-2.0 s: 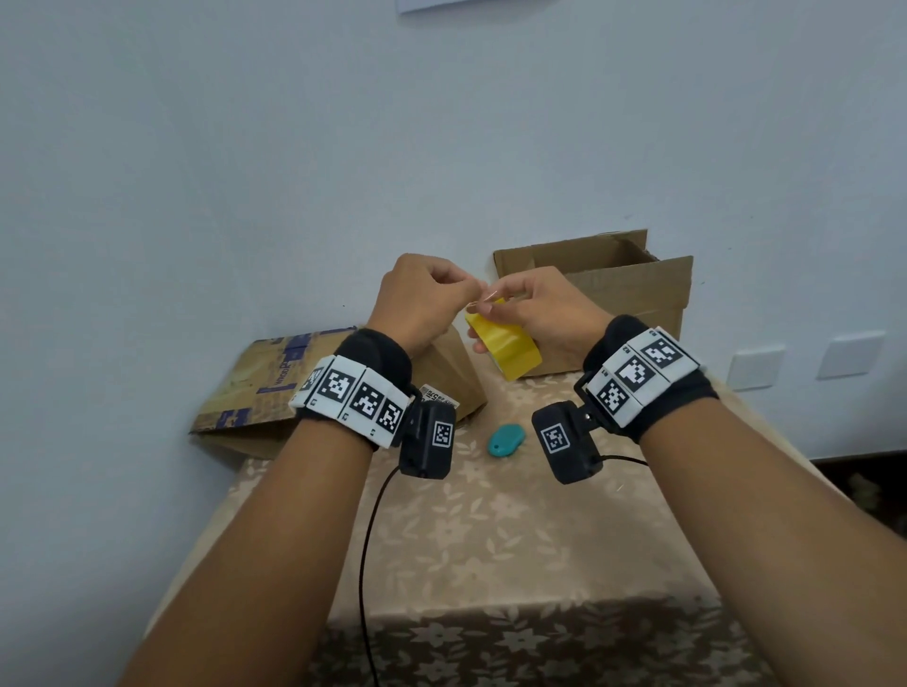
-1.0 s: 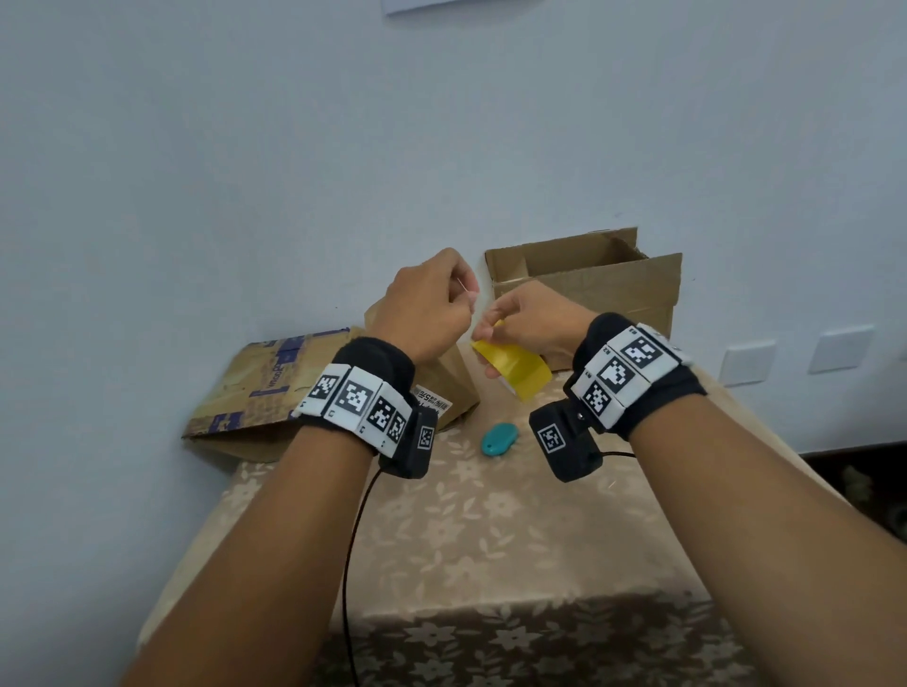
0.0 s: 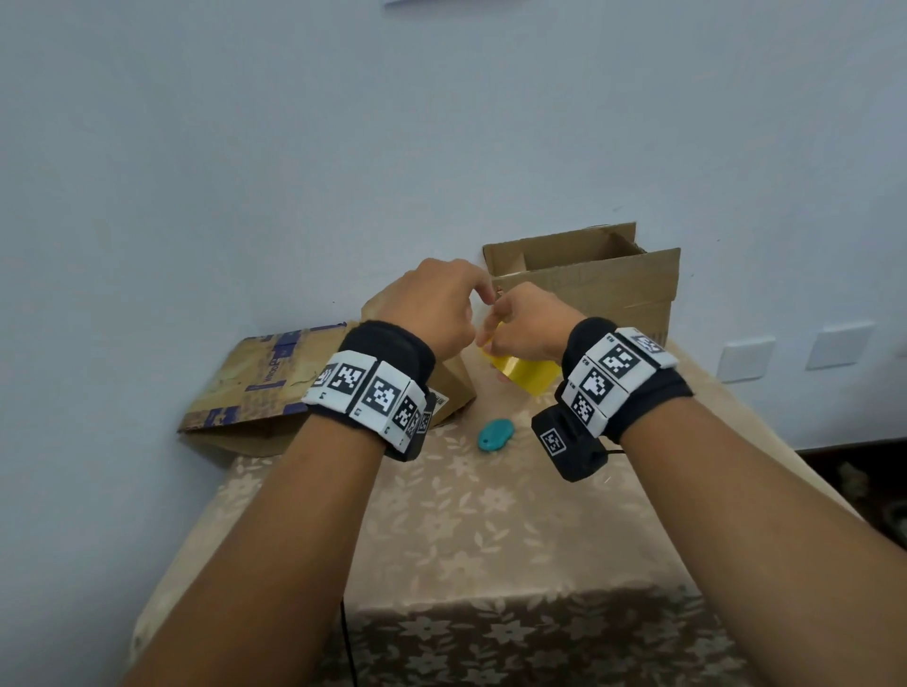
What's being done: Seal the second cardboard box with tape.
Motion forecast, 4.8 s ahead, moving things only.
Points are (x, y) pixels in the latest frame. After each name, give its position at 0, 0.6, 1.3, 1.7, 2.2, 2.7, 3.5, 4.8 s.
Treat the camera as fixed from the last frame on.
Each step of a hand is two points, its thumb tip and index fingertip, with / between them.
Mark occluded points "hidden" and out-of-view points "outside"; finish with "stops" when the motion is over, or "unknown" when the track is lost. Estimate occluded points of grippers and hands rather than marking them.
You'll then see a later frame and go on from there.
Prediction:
yellow tape roll: (523, 370) (497, 369) (520, 383) (550, 390) (541, 379) (545, 373) (538, 353) (523, 349)
small teal cutter: (496, 435) (496, 435) (496, 435) (496, 435) (496, 435) (496, 435) (485, 337) (469, 350)
left hand: (455, 314)/(493, 300) (449, 301)/(472, 291) (463, 310)/(490, 298) (461, 292)/(488, 262) (473, 306)/(487, 241) (491, 388)/(476, 398) (469, 324)/(464, 334) (472, 331)/(470, 349)
right hand: (487, 341)/(478, 341) (484, 360)/(475, 338) (503, 385)/(478, 356) (511, 367)/(491, 366) (511, 375)/(500, 357) (518, 354)/(506, 338) (520, 341)/(506, 312) (503, 345)/(489, 308)

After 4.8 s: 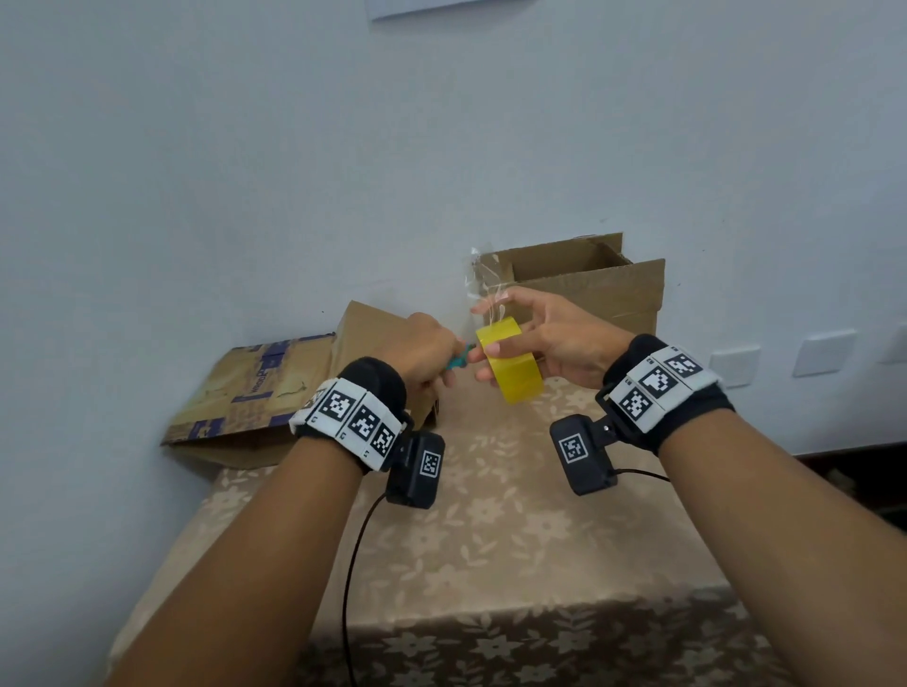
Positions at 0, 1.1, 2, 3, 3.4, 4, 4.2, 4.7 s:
yellow tape roll: (510, 360) (501, 370) (509, 398) (487, 371) (493, 371) (497, 383) (507, 382) (500, 378)
small teal cutter: (456, 361) (472, 444) stops
left hand: (459, 341)/(457, 359) (460, 290)/(472, 299) (436, 281)/(444, 287) (463, 314)/(463, 265) (477, 321)/(469, 263) (492, 331)/(472, 281) (481, 337)/(441, 282) (462, 333)/(430, 295)
right hand: (489, 356)/(476, 319) (480, 359)/(468, 338) (483, 362)/(484, 366) (474, 374)/(472, 340) (476, 368)/(470, 338) (479, 375)/(479, 329) (482, 383)/(489, 327) (480, 383)/(487, 326)

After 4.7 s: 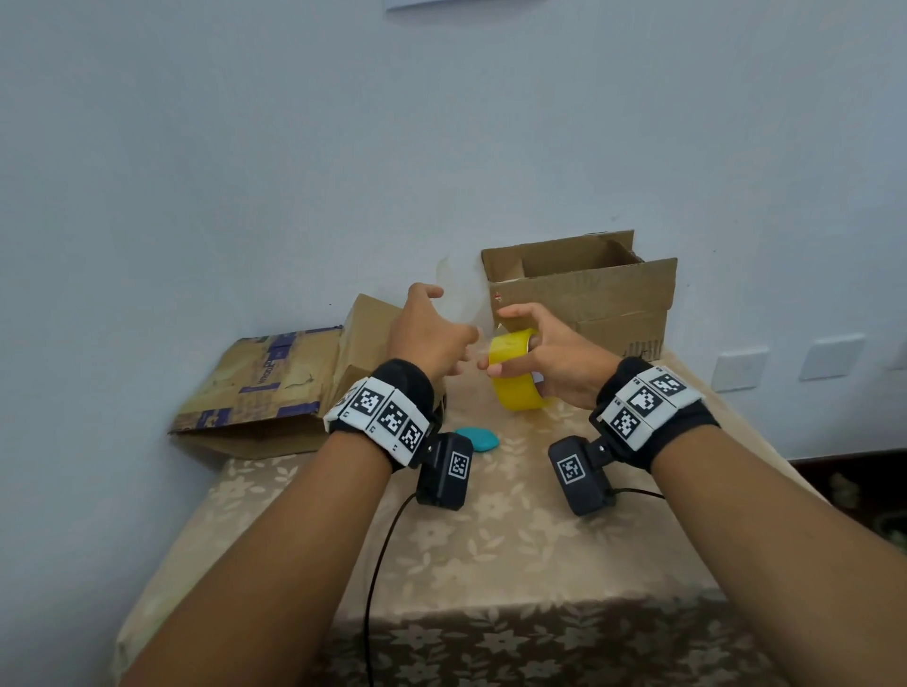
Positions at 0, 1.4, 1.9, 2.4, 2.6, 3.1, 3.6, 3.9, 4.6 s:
yellow tape roll: (516, 373) (481, 428) stops
small narrow cardboard box: (368, 344) (368, 344) (368, 344) (370, 358) (385, 360) (367, 360) (346, 361) stops
strip of clear tape: (456, 290) (443, 280) (390, 281) (342, 281) (337, 270) (321, 235) (346, 244) (354, 259) (373, 267)
left hand: (471, 328)/(439, 289) (415, 248)/(431, 271) (334, 289)/(326, 279) (392, 337)/(327, 274) (373, 294)/(320, 263) (332, 250)/(328, 246) (348, 253)/(354, 256) (361, 273)/(364, 281) (376, 282)/(371, 282)
right hand: (489, 378)/(497, 322) (475, 294)/(473, 292) (383, 322)/(412, 324) (399, 290)/(425, 310) (406, 329)/(429, 299) (418, 371)/(403, 274) (382, 345)/(394, 273) (379, 324)/(386, 277) (380, 266)/(384, 275)

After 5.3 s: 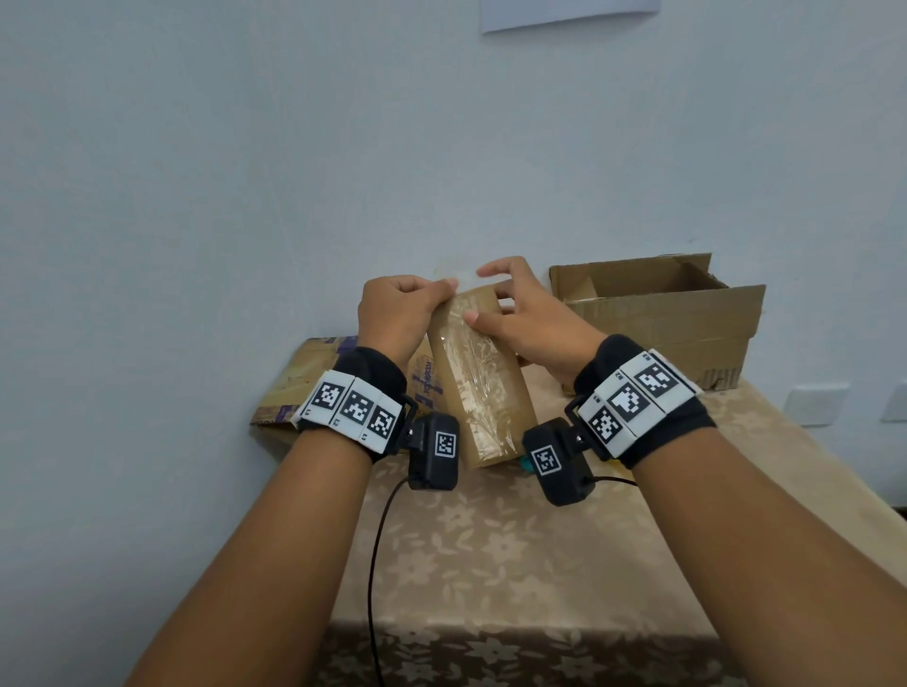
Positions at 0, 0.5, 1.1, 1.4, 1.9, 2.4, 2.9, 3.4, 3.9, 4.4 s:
small narrow cardboard box: (480, 377) (489, 378) (498, 376) (501, 375) (502, 329) (496, 329) (508, 356) (498, 361) (502, 354) (512, 351)
left hand: (458, 279)/(452, 301) (450, 279)/(415, 267) (473, 286)/(484, 294) (480, 295)/(487, 307) (459, 261)/(468, 274) (463, 311)/(461, 278) (457, 296)/(446, 285) (461, 330)/(468, 305) (457, 330)/(466, 302) (473, 316)/(477, 289)
right hand: (467, 310)/(479, 272) (475, 314)/(473, 267) (484, 305)/(489, 291) (483, 305)/(487, 293) (512, 253)/(488, 271) (489, 324)/(503, 264) (522, 288)/(522, 266) (509, 312)/(527, 293) (517, 319)/(527, 303) (530, 324)/(523, 300)

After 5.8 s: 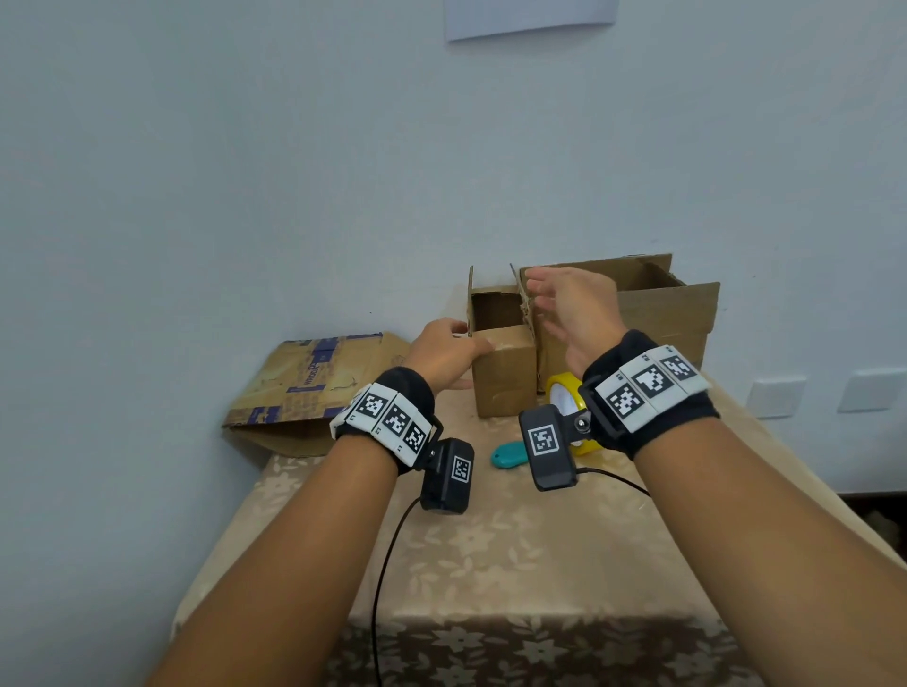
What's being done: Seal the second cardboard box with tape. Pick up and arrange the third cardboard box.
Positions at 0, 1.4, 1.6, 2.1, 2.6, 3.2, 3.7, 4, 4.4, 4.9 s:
small narrow cardboard box: (503, 353) (456, 334) stops
cardboard box with purple tape: (312, 385) (327, 393) (339, 385) (331, 346) (322, 323) (338, 351) (321, 352) stops
left hand: (490, 340)/(464, 322) (323, 376)/(286, 366) (344, 375)/(318, 384) (273, 331)/(275, 358) (266, 298)/(295, 309) (288, 286)/(309, 281) (285, 284)/(294, 269) (272, 292)/(284, 274) (263, 303)/(298, 280) (269, 306)/(306, 284)
right hand: (542, 288)/(527, 272) (377, 369)/(398, 372) (354, 362)/(415, 365) (400, 359)/(411, 332) (376, 326)/(388, 324) (389, 281)/(439, 273) (400, 285)/(422, 247) (396, 284)/(410, 253) (414, 305)/(399, 270) (410, 307)/(387, 267)

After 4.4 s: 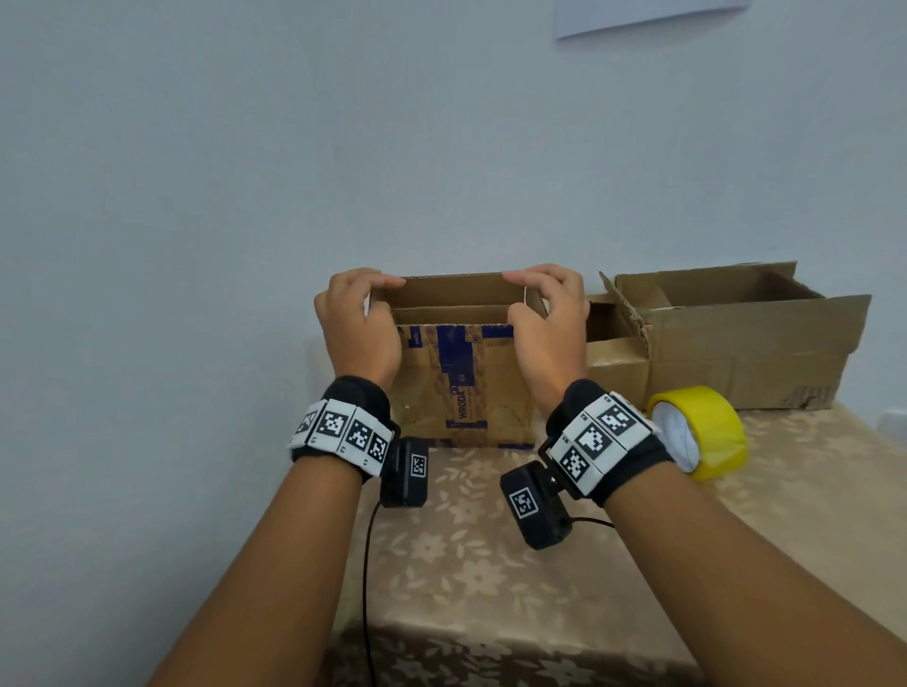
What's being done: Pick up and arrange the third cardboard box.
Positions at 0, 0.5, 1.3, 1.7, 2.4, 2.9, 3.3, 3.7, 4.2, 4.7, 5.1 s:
cardboard box with purple tape: (459, 365) (458, 364) (463, 364) (463, 363) (460, 381) (460, 382) (459, 359) (456, 366) (458, 339) (462, 370) (464, 380)
left hand: (366, 304)/(402, 283) (370, 308)/(406, 287) (379, 305)/(415, 292) (394, 276)/(402, 280) (406, 302)/(411, 329) (409, 317)/(412, 312) (393, 289)/(403, 316) (393, 332)/(391, 346) (411, 333)/(409, 324) (403, 392)/(411, 330) (389, 311)/(412, 332)
right hand: (517, 312)/(503, 275) (515, 313)/(491, 271) (511, 295)/(508, 272) (504, 282)/(508, 276) (509, 314)/(490, 311) (514, 308)/(496, 310) (517, 310)/(530, 279) (511, 290)/(512, 295) (531, 326)/(520, 319) (511, 373)/(499, 338) (504, 299)/(521, 326)

